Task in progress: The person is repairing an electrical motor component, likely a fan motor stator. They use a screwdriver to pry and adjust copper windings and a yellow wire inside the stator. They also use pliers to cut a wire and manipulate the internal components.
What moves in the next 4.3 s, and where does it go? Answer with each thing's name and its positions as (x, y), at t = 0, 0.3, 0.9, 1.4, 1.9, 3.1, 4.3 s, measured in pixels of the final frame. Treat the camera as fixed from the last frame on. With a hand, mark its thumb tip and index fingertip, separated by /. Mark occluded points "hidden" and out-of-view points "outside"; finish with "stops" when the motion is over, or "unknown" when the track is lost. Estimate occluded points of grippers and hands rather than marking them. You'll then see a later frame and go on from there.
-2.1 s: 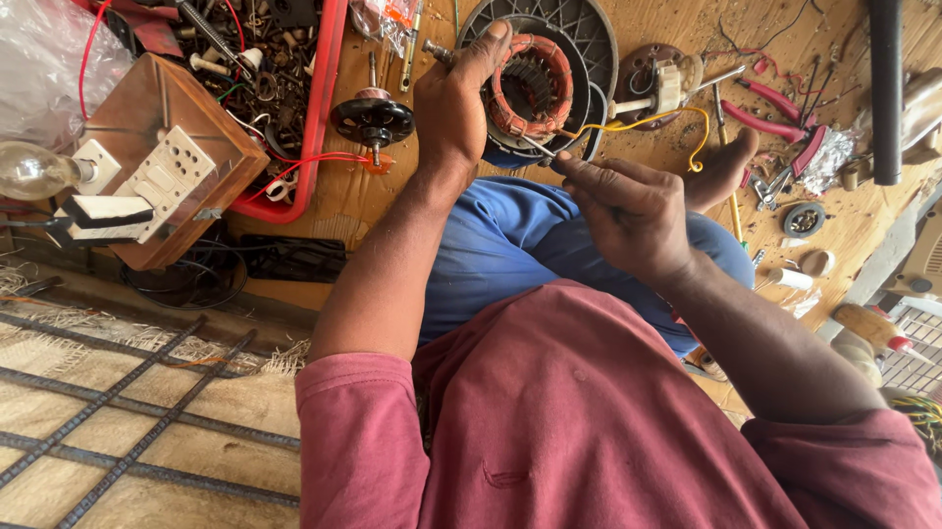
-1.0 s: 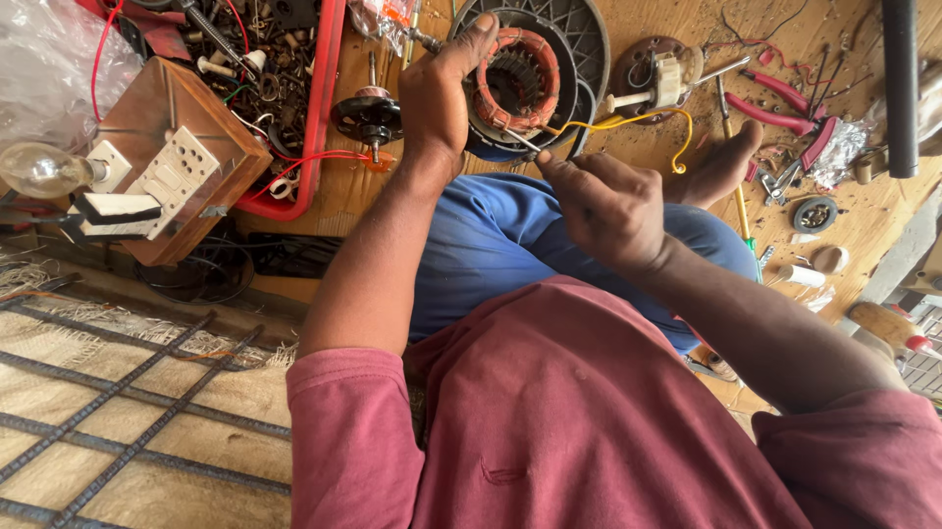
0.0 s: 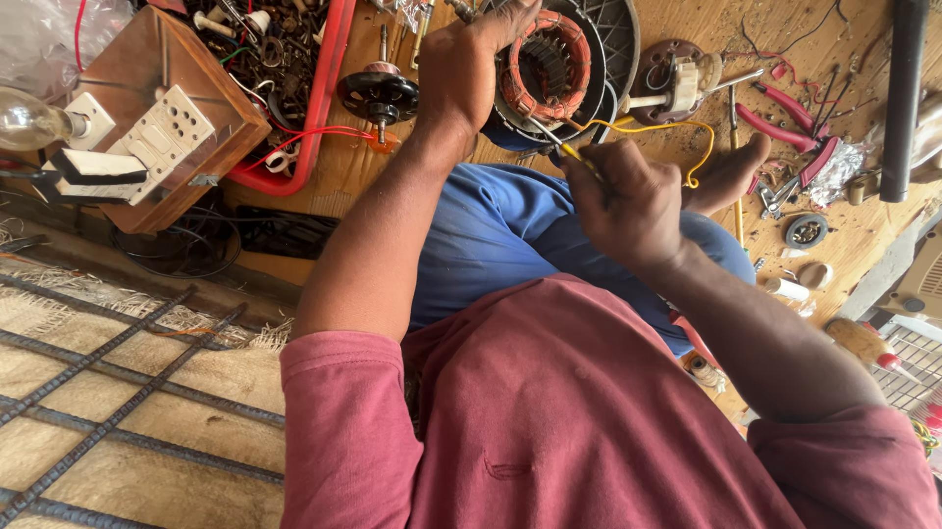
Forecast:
yellow-handled screwdriver: (571, 153) (566, 148) (591, 162) (583, 159) (578, 157) (582, 169) (579, 146)
left hand: outside/(534, 4) outside (528, 3)/(544, 19) (528, 4)/(544, 10) (526, 3)/(541, 5) (531, 4)/(546, 16) outside
right hand: (570, 160)/(589, 166) (571, 147)/(582, 156) (610, 170)/(596, 181) (608, 157)/(592, 177) (574, 178)/(580, 150) (603, 171)/(583, 155) (583, 165)/(570, 142)

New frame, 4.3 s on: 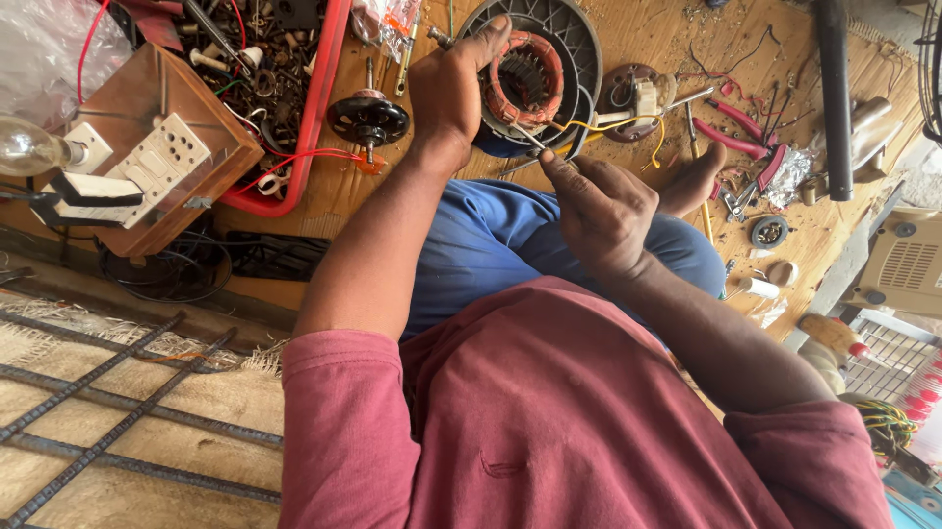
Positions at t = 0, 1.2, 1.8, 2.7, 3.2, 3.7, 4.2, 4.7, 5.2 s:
copper-wound motor stator with yellow wire: (523, 79) (533, 65) (536, 59) (538, 63) (541, 68) (533, 74) stops
yellow-handled screwdriver: (555, 157) (593, 153) (588, 130) (585, 145) (586, 150) (571, 150) (571, 153) (583, 152) (571, 158)
left hand: (493, 18)/(508, 16) (494, 11)/(506, 17) (498, 11)/(515, 15) (501, 14)/(512, 36) (508, 13)/(524, 23) (490, 16)/(506, 25) (489, 19)/(505, 28) (497, 21)/(515, 20) (496, 15)/(512, 16)
right hand: (560, 176)/(546, 153) (590, 173)/(593, 145) (590, 160)/(590, 136) (607, 152)/(588, 139) (612, 145)/(587, 142) (593, 151)/(574, 144) (576, 164)/(567, 139) (583, 162)/(578, 137) (571, 178)/(572, 152)

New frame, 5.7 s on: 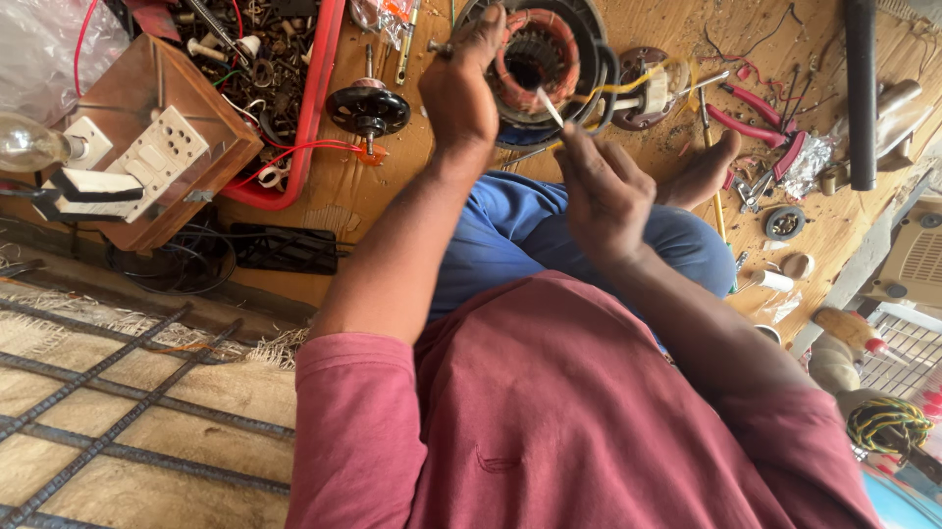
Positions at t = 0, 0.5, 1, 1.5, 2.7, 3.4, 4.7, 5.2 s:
copper-wound motor stator with yellow wire: (534, 62) (534, 68) (529, 72) (532, 94) (535, 101) stops
yellow-handled screwdriver: (568, 135) (607, 149) (609, 142) (615, 153) (630, 131) (627, 155) (605, 163) (608, 156)
left hand: outside (491, 8)/outside (485, 15)/(501, 5) (500, 48)/(492, 19) (502, 57)/(493, 25) (494, 57)/(487, 30) (486, 66)/(481, 36) (489, 66)/(485, 35)
right hand: (561, 154)/(568, 125) (616, 168)/(620, 146) (622, 151)/(624, 130) (622, 170)/(625, 141) (624, 138)/(619, 119) (644, 168)/(641, 146) (616, 178)/(622, 159) (623, 169)/(624, 153)

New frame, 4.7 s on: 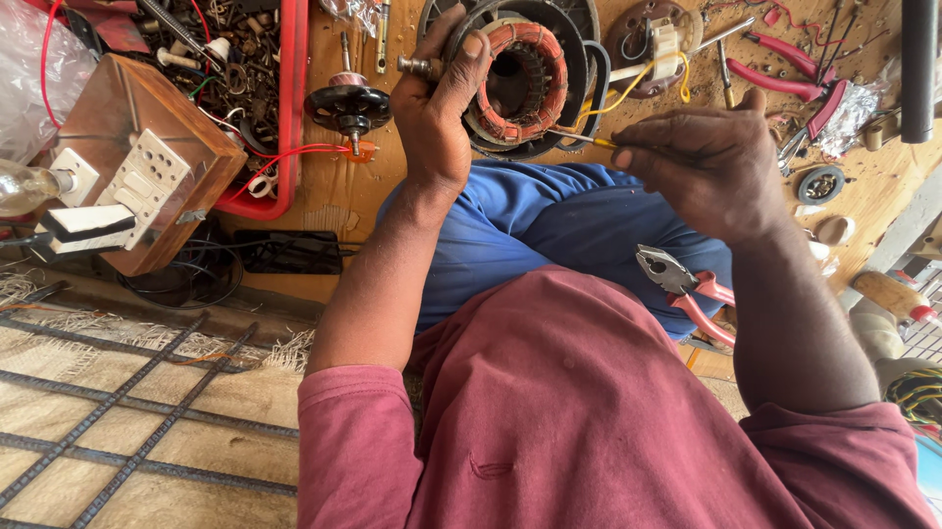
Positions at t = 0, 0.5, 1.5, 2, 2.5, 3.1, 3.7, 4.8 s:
copper-wound motor stator with yellow wire: (520, 82) (521, 83) (511, 63) (505, 59) (508, 68) (510, 67) (512, 75) (525, 57)
yellow-handled screwdriver: (608, 144) (611, 136) (590, 109) (577, 117) (575, 114) (580, 136) (586, 123) (567, 144)
left hand: (469, 47)/(463, 9) (473, 46)/(467, 8) (459, 4)/outside (459, 1)/(476, 8) (459, 13)/(479, 14) (471, 1)/outside (469, 15)/(485, 21) outside
right hand: (620, 160)/(627, 138) (628, 149)/(629, 130) (617, 105)/(610, 101) (596, 124)/(577, 109) (599, 110)/(584, 100) (601, 146)/(581, 127) (609, 123)/(592, 113) (579, 174)/(568, 142)

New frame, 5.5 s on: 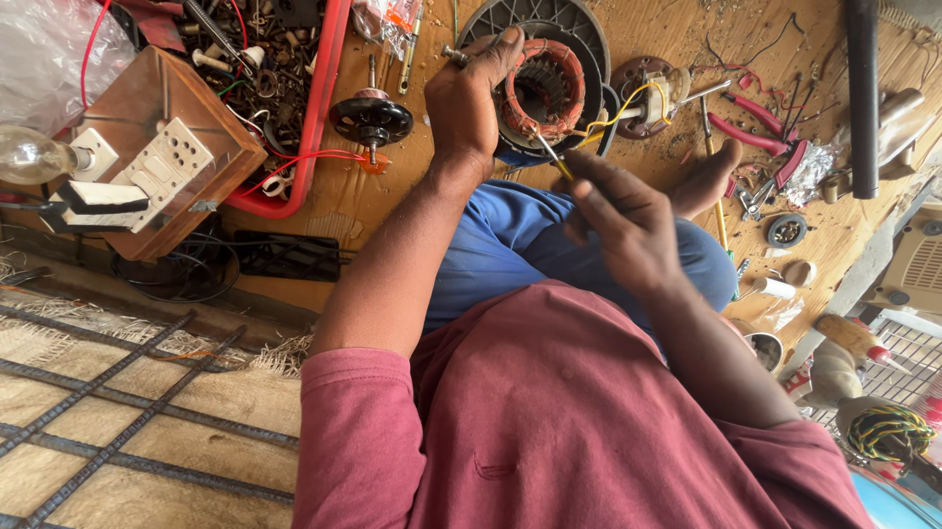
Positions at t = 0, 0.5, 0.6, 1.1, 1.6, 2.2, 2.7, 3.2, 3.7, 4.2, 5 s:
copper-wound motor stator with yellow wire: (542, 90) (546, 89) (547, 89) (551, 94) (543, 96) (548, 96) (528, 111) (524, 109) (510, 111) (514, 111) (525, 115)
yellow-handled screwdriver: (564, 169) (578, 126) (578, 120) (588, 122) (558, 95) (647, 114) (616, 198) (620, 136) (588, 197) (599, 166) (582, 48)
left hand: (509, 28)/(519, 28) (513, 33)/(524, 36) (512, 34)/(525, 38) (520, 41)/(532, 47) (519, 47)/(532, 50) (514, 39)/(528, 40) (490, 87)/(494, 103) (517, 191)/(512, 191) (538, 160)/(527, 135) (545, 156)/(532, 134) (554, 103)/(563, 111)
right hand: (581, 189)/(573, 156) (540, 159)/(547, 108) (542, 162)/(549, 115) (554, 140)/(555, 124) (546, 115)/(555, 108) (596, 138)/(603, 115) (616, 196)/(612, 160) (617, 148)/(627, 113) (584, 215)/(591, 185) (600, 171)/(599, 145) (555, 75)/(558, 21)

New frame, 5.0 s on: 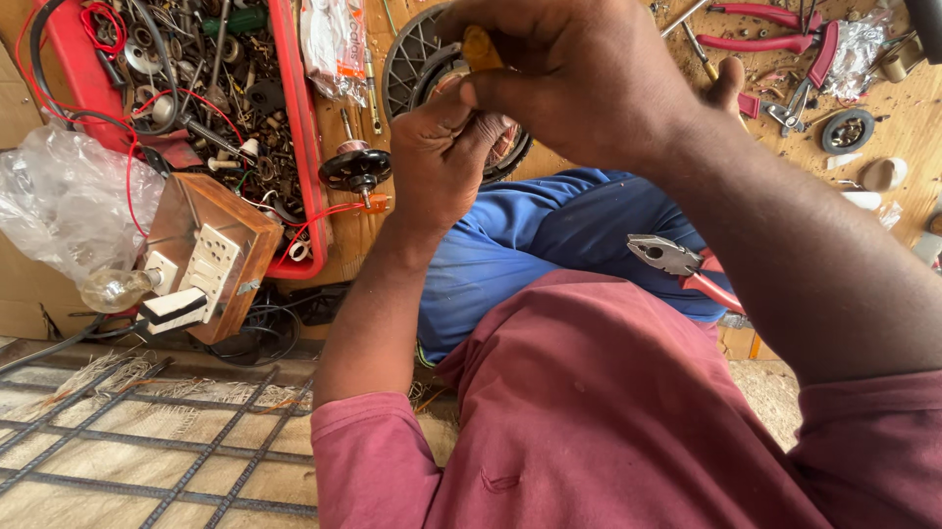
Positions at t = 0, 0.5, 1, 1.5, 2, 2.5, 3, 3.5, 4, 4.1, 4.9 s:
yellow-handled screwdriver: (483, 56) (496, 63) (502, 70) (511, 61) (510, 60) (523, 59) (506, 42) (535, 58) (504, 58) (474, 44) (459, 63)
left hand: (502, 101)/(512, 106) (511, 107)/(517, 101) (514, 108)/(515, 96) (521, 99)/(515, 78) (518, 91)/(521, 76) (529, 93)/(524, 72) (518, 98)/(526, 74) (526, 125)/(510, 55) (523, 130)/(509, 73) (521, 132)/(500, 72) (529, 138)/(506, 134)
right hand: (466, 91)/(449, 41) (486, 99)/(479, 51) (502, 103)/(498, 71) (501, 97)/(486, 55) (502, 72)/(487, 28) (537, 75)/(488, 5) (511, 67)/outside (546, 76)/(506, 16) (520, 84)/(475, 25) (494, 63)/(433, 2) (489, 79)/(423, 32)

